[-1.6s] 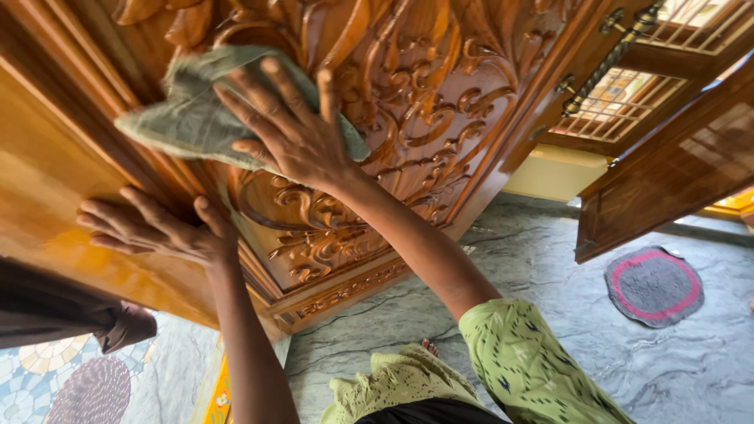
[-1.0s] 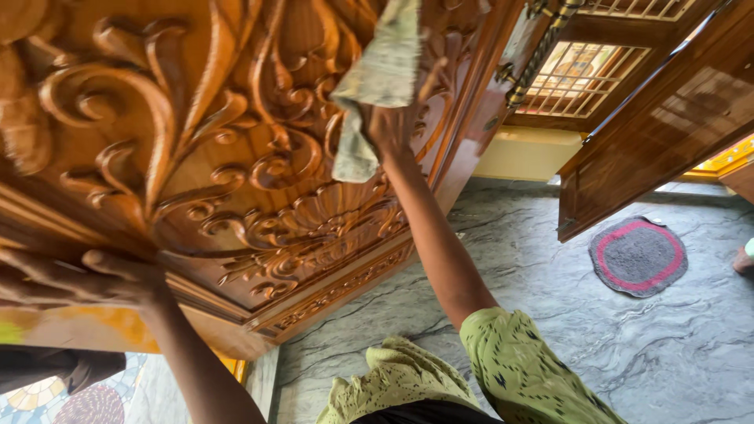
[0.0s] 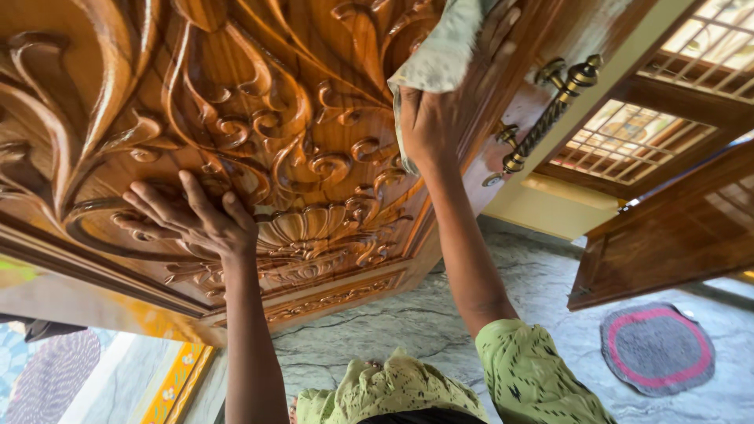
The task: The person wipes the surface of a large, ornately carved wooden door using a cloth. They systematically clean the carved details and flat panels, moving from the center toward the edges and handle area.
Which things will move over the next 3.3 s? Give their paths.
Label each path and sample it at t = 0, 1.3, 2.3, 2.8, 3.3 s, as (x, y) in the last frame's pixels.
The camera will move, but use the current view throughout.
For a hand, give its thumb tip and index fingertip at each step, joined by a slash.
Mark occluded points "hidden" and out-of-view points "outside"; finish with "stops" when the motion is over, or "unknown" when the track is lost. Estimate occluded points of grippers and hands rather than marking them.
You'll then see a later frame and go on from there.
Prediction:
grey-green cleaning cloth: (436, 61) (452, 165) (368, 246) (450, 216) (472, 107)
left hand: (225, 197)/(179, 174) (222, 201)/(186, 186) (368, 225)/(360, 226) (447, 218)/(442, 200) (342, 117)/(335, 85)
right hand: (409, 77)/(442, 40) (451, 179)/(446, 166) (460, 222)/(471, 213) (411, 230)/(423, 226) (448, 107)/(478, 71)

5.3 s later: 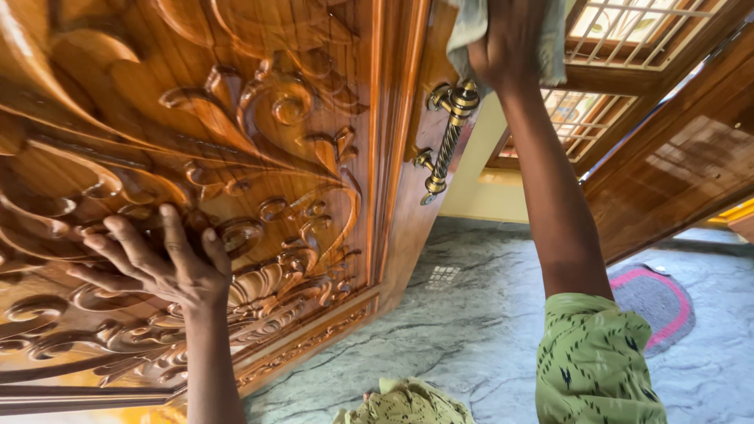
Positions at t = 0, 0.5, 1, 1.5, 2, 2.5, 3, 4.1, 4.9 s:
grey-green cleaning cloth: (504, 35) (440, 139) (446, 151) (393, 214) (381, 180) (312, 196) (354, 176) (231, 144) (188, 124)
left hand: (204, 234)/(163, 204) (208, 229)/(167, 202) (207, 233)/(163, 204) (207, 240)/(164, 215) (209, 237)/(169, 210) (208, 236)/(177, 207) (207, 233)/(183, 208) (302, 146)/(276, 123) (228, 72)/(168, 9)
right hand: (469, 21)/outside (436, 142)/(434, 121) (426, 154)/(437, 130) (374, 231)/(378, 204) (358, 197)/(366, 158) (302, 198)/(290, 197) (327, 167)/(352, 142) (366, 143)/(389, 100) (364, 148)/(389, 105)

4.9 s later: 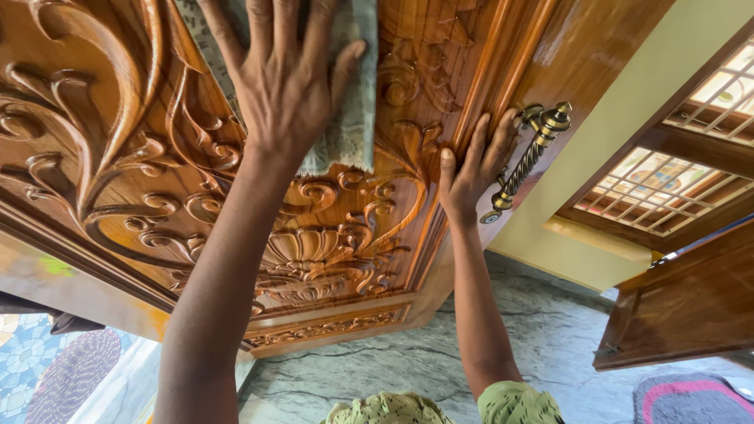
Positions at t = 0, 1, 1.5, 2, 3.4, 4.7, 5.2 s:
grey-green cleaning cloth: (309, 77) hidden hidden hidden (243, 93) (367, 157) (268, 103)
right hand: (448, 150)/(487, 116) (442, 152)/(480, 118) (445, 150)/(482, 118) (449, 153)/(485, 120) (454, 158)/(482, 129) stops

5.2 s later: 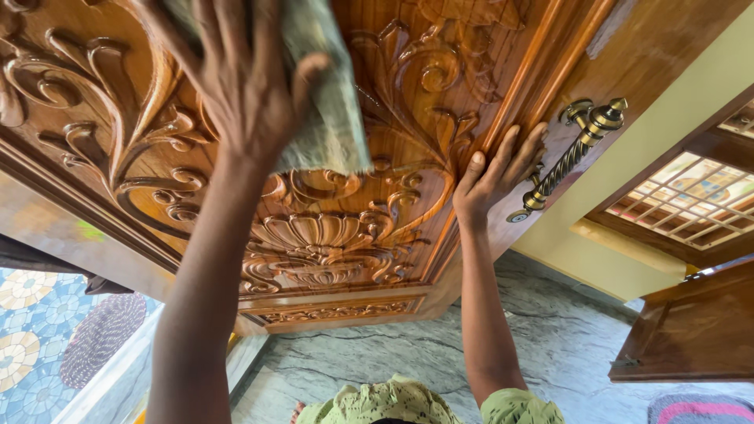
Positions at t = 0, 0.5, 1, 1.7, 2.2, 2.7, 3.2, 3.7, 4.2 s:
grey-green cleaning cloth: (295, 80) (277, 73) (335, 108) (347, 125) (228, 90) (189, 86) (145, 36) outside (91, 12)
left hand: (322, 56)/outside (272, 13)/outside (384, 139)/(362, 91) (384, 147)/(378, 96) (219, 38)/outside (227, 44)/outside (193, 6)/outside (31, 2)/outside outside
right hand: (483, 155)/(516, 128) (483, 155)/(515, 127) (483, 154)/(516, 128) (484, 157)/(518, 127) (484, 160)/(516, 128) (455, 167)/(497, 147) (381, 137)/(407, 100) (372, 122)/(410, 86) (356, 115)/(404, 83)

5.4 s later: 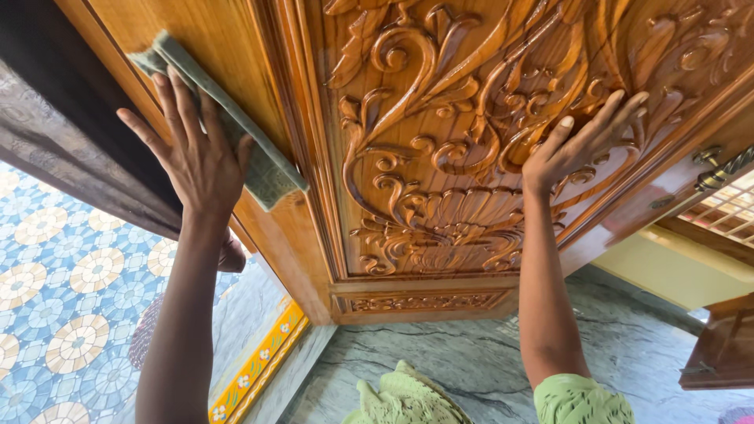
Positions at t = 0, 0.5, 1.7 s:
grey-green cleaning cloth: (222, 124) (209, 68) outside
left hand: (269, 128)/(203, 74) (272, 90)/(229, 2) outside

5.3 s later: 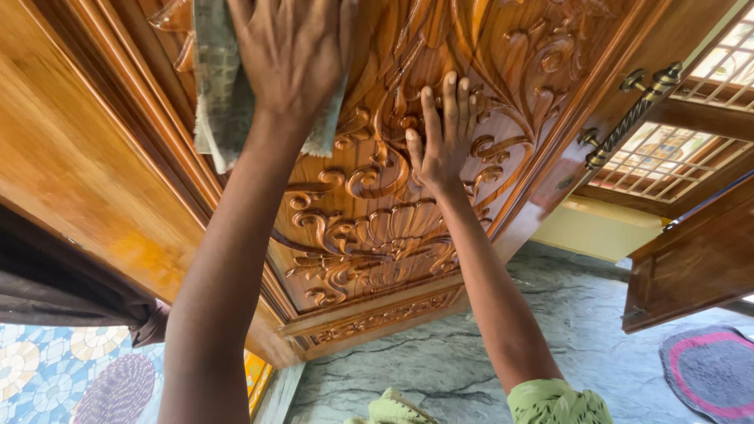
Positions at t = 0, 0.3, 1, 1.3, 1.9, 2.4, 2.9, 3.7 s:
grey-green cleaning cloth: hidden hidden (221, 111) (195, 142) (275, 161) (331, 127) (320, 141) (448, 107)
right hand: (415, 130)/(427, 88) (415, 131)/(427, 89) (414, 128)/(421, 92) (415, 130)/(422, 93) (417, 130)/(425, 93) (420, 140)/(415, 120) (290, 152)/(296, 103) (439, 88)/(461, 58)

